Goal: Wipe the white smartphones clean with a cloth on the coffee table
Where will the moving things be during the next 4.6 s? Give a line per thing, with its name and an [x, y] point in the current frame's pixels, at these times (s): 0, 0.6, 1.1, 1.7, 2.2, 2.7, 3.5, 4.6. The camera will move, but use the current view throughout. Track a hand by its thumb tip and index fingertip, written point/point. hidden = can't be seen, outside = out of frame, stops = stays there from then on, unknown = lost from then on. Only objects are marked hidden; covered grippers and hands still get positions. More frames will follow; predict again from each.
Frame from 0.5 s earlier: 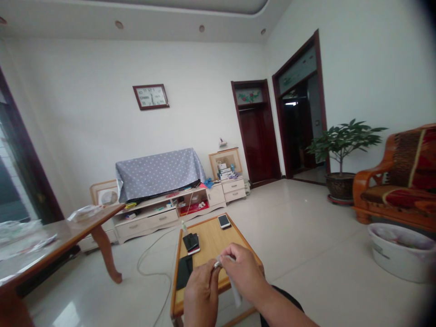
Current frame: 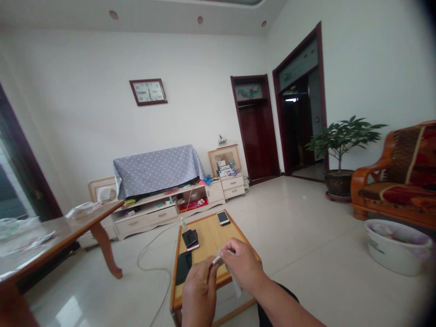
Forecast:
white smartphone: [217, 260] [217, 255] [217, 258] [218, 265] [216, 268] [214, 269] [214, 277] [213, 282]
white wiping cloth: [236, 283] [238, 256] [241, 262] [240, 269] [241, 283] [223, 267] [233, 270] [223, 280]
left hand: [216, 269]/[217, 260] [206, 259]/[207, 256] [205, 258]/[207, 257] [205, 260]/[210, 256] [202, 263]/[208, 258] [200, 265]/[205, 261] [202, 270]/[206, 274] [202, 272]/[208, 275]
right hand: [225, 250]/[224, 254] [233, 238]/[231, 237] [230, 242]/[230, 240] [226, 251]/[235, 249] [220, 262]/[227, 256] [217, 269]/[220, 257] [226, 240]/[225, 237] [219, 272]/[212, 269]

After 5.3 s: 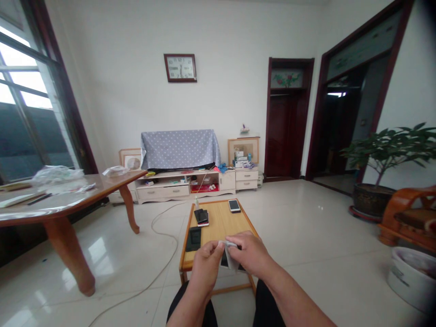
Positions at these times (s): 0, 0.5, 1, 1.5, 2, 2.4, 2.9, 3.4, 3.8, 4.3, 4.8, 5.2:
white smartphone: [225, 258] [225, 253] [222, 250] [222, 249] [227, 255] [234, 243] [237, 241] [232, 242] [230, 245] [222, 247] [215, 250] [214, 250]
white wiping cloth: [232, 257] [232, 256] [234, 253] [233, 252] [226, 254] [235, 236] [234, 236] [238, 235] [239, 238] [230, 250] [223, 252] [222, 253]
left hand: [223, 243]/[225, 248] [218, 241]/[220, 244] [213, 239]/[216, 241] [211, 239]/[214, 240] [219, 237]/[222, 241] [235, 250]/[233, 252] [234, 251]/[235, 248] [229, 252]/[231, 250] [225, 254]/[229, 254] [214, 256]/[219, 257] [208, 256]/[213, 255] [207, 255]/[212, 254]
right hand: [234, 249]/[226, 244] [233, 251]/[227, 234] [234, 254]/[230, 231] [232, 255]/[229, 232] [227, 246]/[229, 251] [241, 228]/[234, 235] [240, 230]/[239, 220] [244, 229]/[237, 223] [243, 229]/[236, 225] [232, 240]/[228, 232] [227, 240]/[224, 235] [227, 240]/[224, 236]

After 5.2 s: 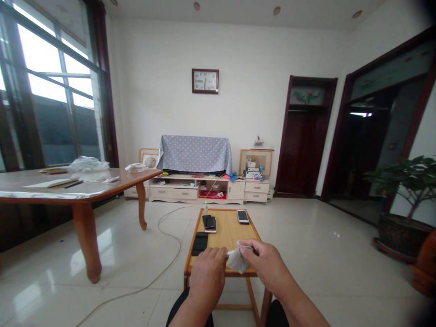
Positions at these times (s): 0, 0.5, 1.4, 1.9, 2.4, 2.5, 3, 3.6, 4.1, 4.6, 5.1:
white smartphone: [228, 255] [233, 253] [234, 256] [238, 250] [236, 257] [235, 261] [235, 259] [240, 263] [244, 266] [244, 249] [247, 247]
white wiping cloth: [237, 260] [249, 256] [245, 258] [253, 252] [244, 249] [238, 252] [241, 249] [244, 256] [251, 254] [262, 242] [263, 242]
left hand: [222, 260]/[226, 259] [225, 258]/[228, 259] [228, 262]/[231, 262] [229, 259]/[232, 256] [232, 262]/[236, 261] [233, 263]/[235, 263] [233, 263]/[237, 262] [233, 263]/[237, 262] [241, 258]/[241, 256] [237, 251]/[236, 251] [239, 255]/[239, 250]
right hand: [243, 247]/[239, 243] [249, 245]/[243, 241] [248, 246]/[241, 243] [256, 242]/[249, 236] [252, 244]/[244, 234] [249, 245]/[241, 235] [252, 245]/[244, 234] [252, 248]/[242, 239] [255, 252]/[250, 252] [272, 237]/[260, 234] [269, 239]/[267, 240]

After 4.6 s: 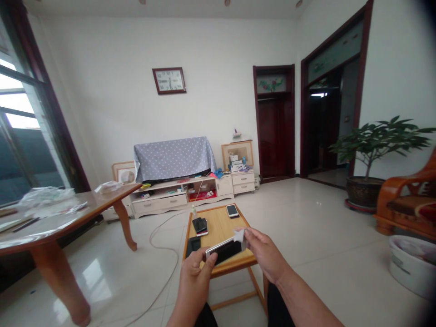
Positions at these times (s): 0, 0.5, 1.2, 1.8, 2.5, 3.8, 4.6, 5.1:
white wiping cloth: [240, 238] [242, 237] [245, 243] [230, 254] [247, 240] [246, 248] [241, 249] [240, 247]
left hand: [216, 256]/[217, 254] [219, 258]/[219, 253] [223, 258]/[224, 254] [222, 260]/[225, 257] [221, 260]/[223, 254] [223, 259]/[223, 253] [218, 254]/[218, 250] [214, 250]/[217, 244]
right hand: [247, 231]/[239, 230] [247, 233]/[246, 234] [242, 236]/[242, 239] [228, 250]/[229, 252] [244, 235]/[244, 239] [240, 236]/[241, 242] [235, 243]/[234, 245] [236, 246]/[232, 239]

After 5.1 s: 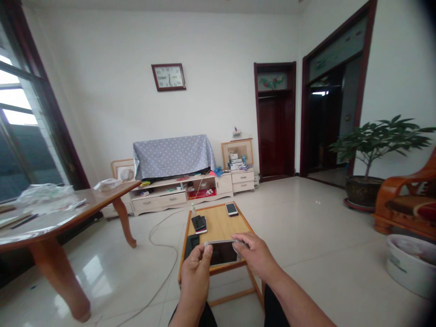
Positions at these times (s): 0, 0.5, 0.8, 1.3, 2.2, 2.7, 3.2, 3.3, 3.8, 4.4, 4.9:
white smartphone: [223, 253] [219, 253] [220, 257] [217, 259] [222, 251] [223, 253] [225, 254] [224, 257] stops
white wiping cloth: [238, 245] [236, 247] [225, 248] [226, 248] [240, 257] [232, 251] [238, 244] [232, 249] [229, 249] [237, 242] [235, 245]
left hand: [213, 248]/[215, 242] [210, 247]/[213, 245] [211, 248]/[216, 247] [208, 249]/[213, 249] [221, 256]/[221, 259] [222, 260]/[226, 260] [223, 261]/[226, 259] [222, 261]/[226, 263] stops
right hand: [234, 244]/[231, 238] [229, 247]/[226, 237] [223, 247]/[220, 240] [222, 252]/[220, 248] [236, 230]/[235, 235] [229, 242]/[232, 246] [231, 241]/[233, 246] [229, 244]/[230, 249] [228, 244]/[230, 250] [232, 239]/[235, 247] [230, 242]/[232, 250]

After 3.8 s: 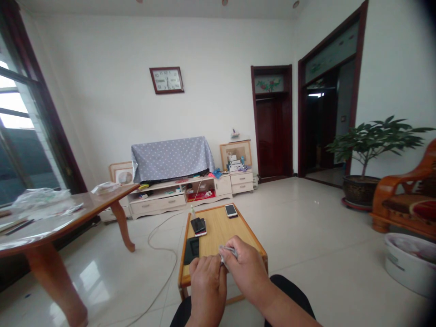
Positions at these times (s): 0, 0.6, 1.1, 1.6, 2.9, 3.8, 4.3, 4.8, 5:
white smartphone: [222, 260] [225, 258] [224, 260] [221, 262] [222, 268] [227, 249] [228, 252] [226, 254] [223, 254]
white wiping cloth: [229, 252] [237, 244] [235, 248] [228, 254] [230, 264] [239, 248] [241, 244] [240, 239] [234, 238]
left hand: [222, 265]/[226, 267] [223, 266]/[226, 265] [221, 266]/[225, 267] [221, 266]/[225, 270] [222, 259]/[223, 265] [222, 257]/[225, 261] [227, 262]/[227, 258] [221, 261]/[219, 259] [217, 258]/[219, 259]
right hand: [228, 246]/[230, 252] [232, 241]/[234, 249] [229, 244]/[232, 252] [226, 248]/[228, 256] [229, 247]/[223, 241] [245, 233]/[240, 238] [242, 237]/[236, 236] [245, 228]/[243, 227] [241, 227]/[241, 227]

